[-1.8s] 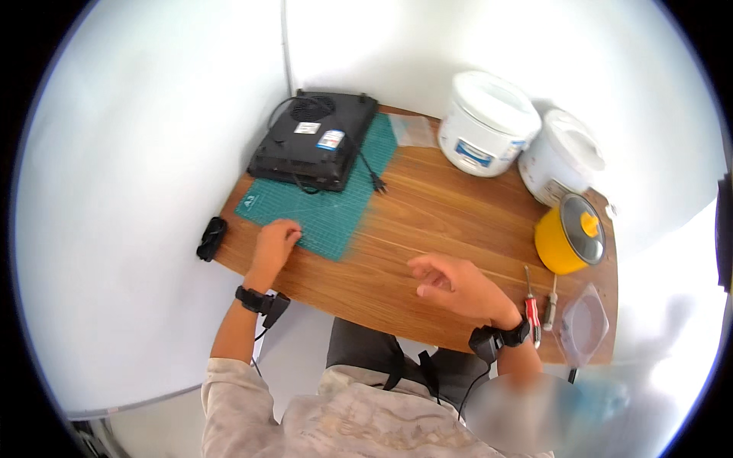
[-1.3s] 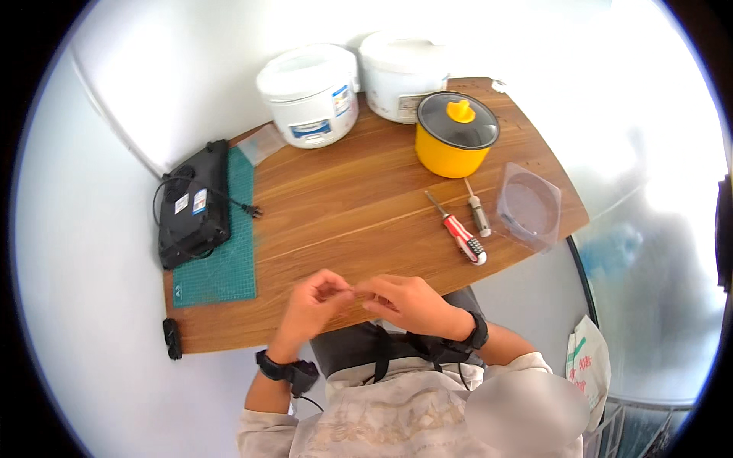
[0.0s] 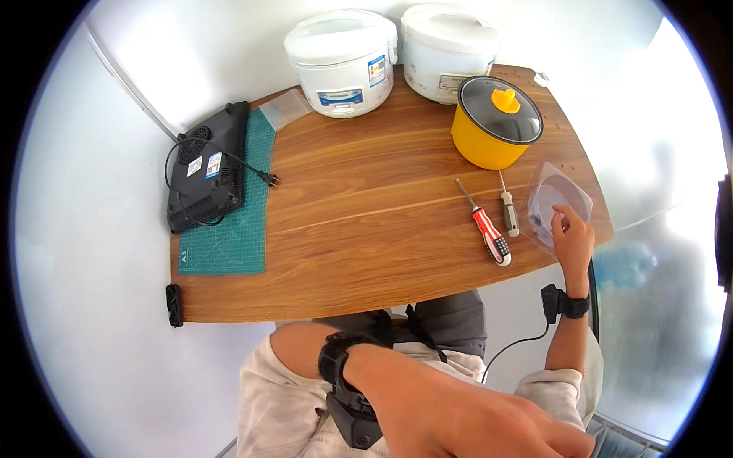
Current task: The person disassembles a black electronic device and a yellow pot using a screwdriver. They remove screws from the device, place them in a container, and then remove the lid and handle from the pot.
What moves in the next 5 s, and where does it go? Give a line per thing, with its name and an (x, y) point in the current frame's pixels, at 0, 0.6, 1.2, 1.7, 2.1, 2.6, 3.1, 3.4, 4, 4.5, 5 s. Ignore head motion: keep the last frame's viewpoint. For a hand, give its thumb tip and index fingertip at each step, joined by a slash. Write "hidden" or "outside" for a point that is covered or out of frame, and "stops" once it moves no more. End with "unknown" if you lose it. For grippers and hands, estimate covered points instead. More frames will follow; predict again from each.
clear plastic container: (557, 206) (557, 207) (568, 179) (574, 176) stops
yellow pot: (495, 125) (495, 125) (495, 125) (489, 125) (488, 126) (486, 125) (485, 122) (486, 122) (449, 126) (352, 175) (336, 181)
glass pot lid: (500, 110) (500, 110) (500, 110) (498, 106) (498, 108) (498, 107) (496, 107) (495, 107) (453, 110) (354, 162) (347, 171)
yellow lid knob: (505, 101) (505, 101) (505, 101) (502, 98) (502, 98) (501, 98) (499, 98) (500, 97) (455, 101) (351, 151) (339, 162)
left hand: outside outside (369, 300)/(373, 301) (332, 270)/(335, 271) (294, 257)/(293, 252) (239, 198)/(222, 179) (233, 201)/(216, 180) (234, 201)/(216, 180) (261, 212)/(251, 192) (302, 203)/(299, 180) (343, 165)/(329, 153)
right hand: (558, 214)/(556, 209) (545, 234)/(552, 221) (558, 207)/(560, 198) (506, 136)/(524, 109) (503, 131)/(521, 110) (507, 130)/(525, 111) (511, 128)/(525, 107) (517, 116)/(531, 109) (469, 133)/(496, 117) (381, 184)/(409, 141) (438, 244)/(437, 193)

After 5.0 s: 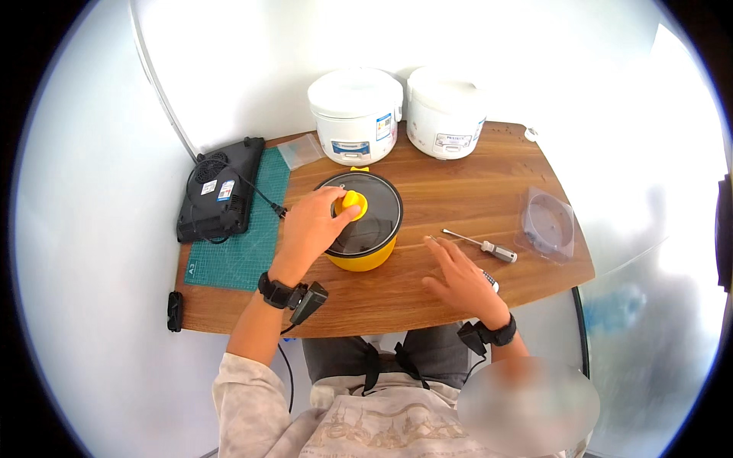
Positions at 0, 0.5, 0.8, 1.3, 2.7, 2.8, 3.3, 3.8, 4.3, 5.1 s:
glass pot lid: (359, 213) (332, 207) (271, 281) (382, 297) (417, 251) (417, 253) (417, 257) (422, 259) stops
yellow lid knob: (354, 205) (306, 198) (271, 282) (377, 285) (417, 251) (417, 253) (415, 256) (420, 258) stops
stars-and-stripes screwdriver: (489, 279) (489, 279) (462, 265) (466, 268) (478, 309) (478, 301) (466, 293) stops
small silver screw: hidden hidden (272, 283) hidden (419, 251) (418, 253) (417, 256) stops
left hand: (356, 208)/(343, 195) (302, 192)/(306, 188) (252, 270)/(280, 269) (370, 277)/(386, 268) (407, 231)/(427, 247) (405, 230)/(425, 248) (415, 264)/(418, 248) (413, 245)/(424, 254) (416, 246)/(426, 255) (418, 248)/(425, 257)
right hand: (429, 279)/(431, 237) (470, 290)/(478, 260) (470, 286)/(474, 257) (469, 282)/(473, 267) (485, 327)/(492, 317) (484, 324)/(492, 312) (477, 312)/(482, 299) stops

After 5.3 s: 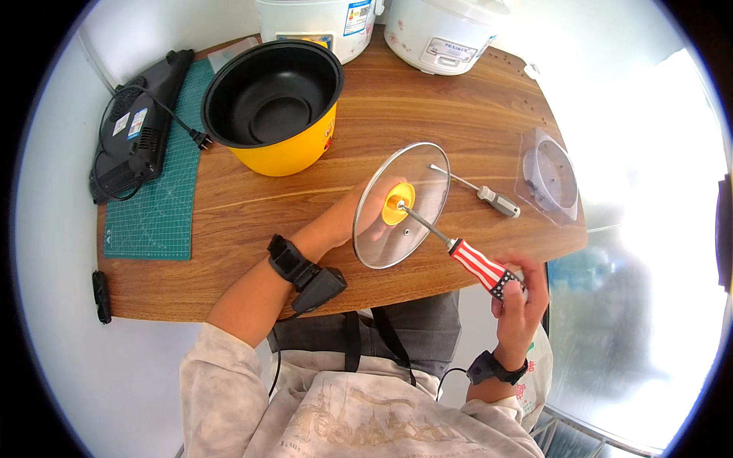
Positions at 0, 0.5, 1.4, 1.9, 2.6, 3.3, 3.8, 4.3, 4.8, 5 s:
stars-and-stripes screwdriver: (470, 256) (475, 242) (472, 238) (474, 234) (474, 230) (479, 223) (481, 229) (480, 230) stops
left hand: (396, 179)/(408, 195) (393, 183)/(403, 196) (387, 188)/(399, 177) (386, 190)/(399, 178) (388, 183)/(400, 184) (390, 175)/(401, 200) (392, 183)/(401, 189) (388, 176)/(399, 200) (390, 174)/(397, 201) (390, 179)/(402, 193)
right hand: (504, 279)/(507, 259) (520, 258)/(522, 255) (502, 256)/(519, 241) (507, 250)/(522, 233) (504, 252)/(521, 230) (508, 248)/(528, 215) (507, 251)/(535, 216) (509, 251)/(526, 225) (505, 249)/(528, 221) (502, 255)/(522, 226)

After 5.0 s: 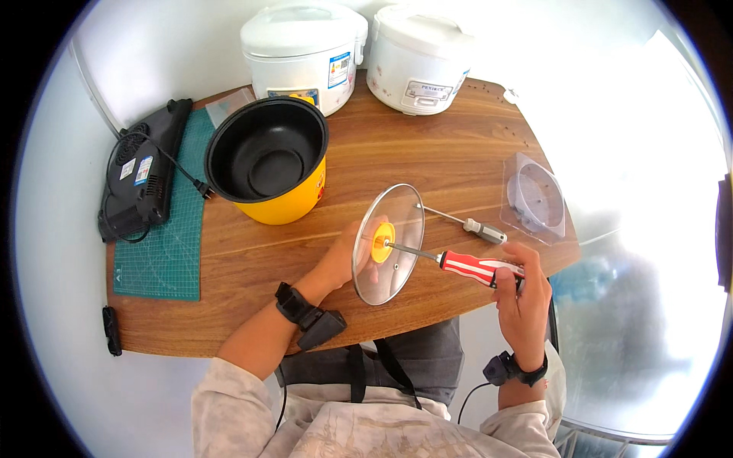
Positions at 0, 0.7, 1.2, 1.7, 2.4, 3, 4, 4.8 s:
stars-and-stripes screwdriver: (462, 263) (463, 264) (461, 263) (456, 267) (458, 275) (455, 191) stops
gray-handled screwdriver: (471, 226) (471, 226) (471, 226) (471, 226) (471, 226) (471, 226) (475, 232) (447, 288)
left hand: (379, 221)/(392, 232) (375, 217)/(384, 242) (372, 212)/(383, 242) (374, 210)/(386, 237) (374, 207)/(393, 231) (374, 207)/(393, 233) (376, 208)/(391, 236) (377, 215)/(392, 228)
right hand: (488, 281)/(503, 252) (490, 277)/(506, 247) (484, 283)/(501, 255) (482, 295)/(487, 277) (479, 301)/(485, 276) (470, 210)/(473, 191) (476, 240)/(484, 231) (448, 301)/(458, 290)

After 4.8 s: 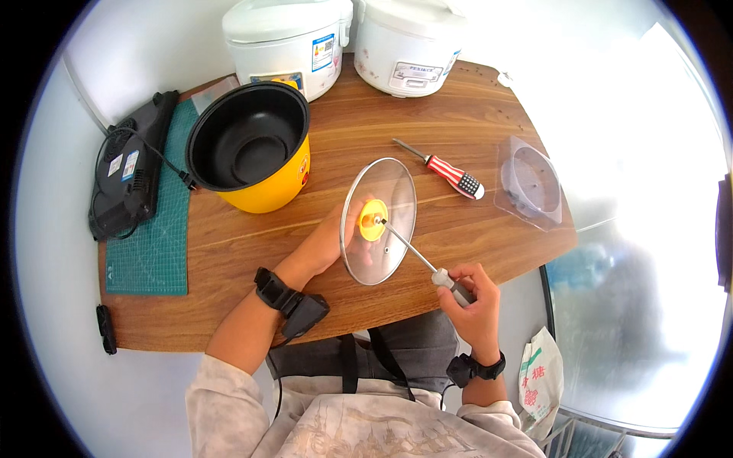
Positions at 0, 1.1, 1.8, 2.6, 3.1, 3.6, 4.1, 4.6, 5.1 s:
glass pot lid: (379, 221) (377, 224) (369, 219) (371, 221) (377, 224) (391, 241) (389, 238) (385, 233) (383, 235)
yellow lid knob: (372, 220) (372, 222) (364, 217) (367, 219) (373, 224) (371, 220) (364, 217) (354, 226) (343, 221)
gray-handled screwdriver: (438, 275) (440, 270) (491, 233) (443, 232) (472, 218) stops
left hand: (365, 200)/(381, 213) (364, 205)/(375, 205) (358, 189)/(381, 205) (361, 199)/(379, 219) (368, 198)/(381, 222) (364, 200)/(383, 216) (354, 182)/(383, 210) (362, 205)/(372, 196) (360, 213)/(355, 207)
right hand: (440, 288)/(450, 277) (451, 277)/(444, 267) (491, 253)/(499, 226) (442, 235)/(452, 221) (377, 226)/(390, 227) (384, 232)/(390, 224) (391, 232)/(394, 229) (445, 234)/(450, 231) (446, 238)/(452, 237)

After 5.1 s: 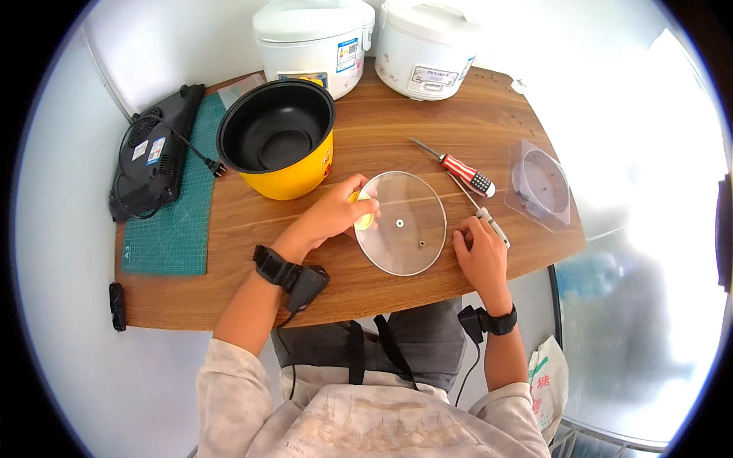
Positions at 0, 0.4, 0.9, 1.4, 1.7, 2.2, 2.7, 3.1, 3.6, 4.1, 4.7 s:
glass pot lid: (400, 223) (392, 226) (387, 231) (387, 231) (387, 231) (387, 231) (387, 231) (387, 231) (387, 231) (389, 230) (390, 240)
yellow lid knob: (362, 211) (342, 201) (316, 231) (287, 267) (275, 273) (275, 273) (205, 246) (177, 237) (172, 241) stops
left hand: (379, 204)/(374, 199) (358, 210)/(350, 202) (341, 205)/(331, 190) (289, 246)/(301, 249) (267, 254)/(286, 253) (264, 255)/(281, 254) (191, 241)/(197, 234) (168, 236)/(170, 234) (195, 243)/(198, 246) (363, 209)/(347, 193) (363, 223)/(376, 217)
right hand: (458, 233)/(465, 232) (446, 233)/(452, 233) (447, 238)/(453, 238) (309, 275)/(311, 268) (286, 278)/(289, 273) (286, 280)/(285, 274) (341, 279)/(335, 271) (431, 244)/(432, 231) (483, 228)/(497, 210) (484, 232)/(492, 214) (391, 249)/(393, 237)

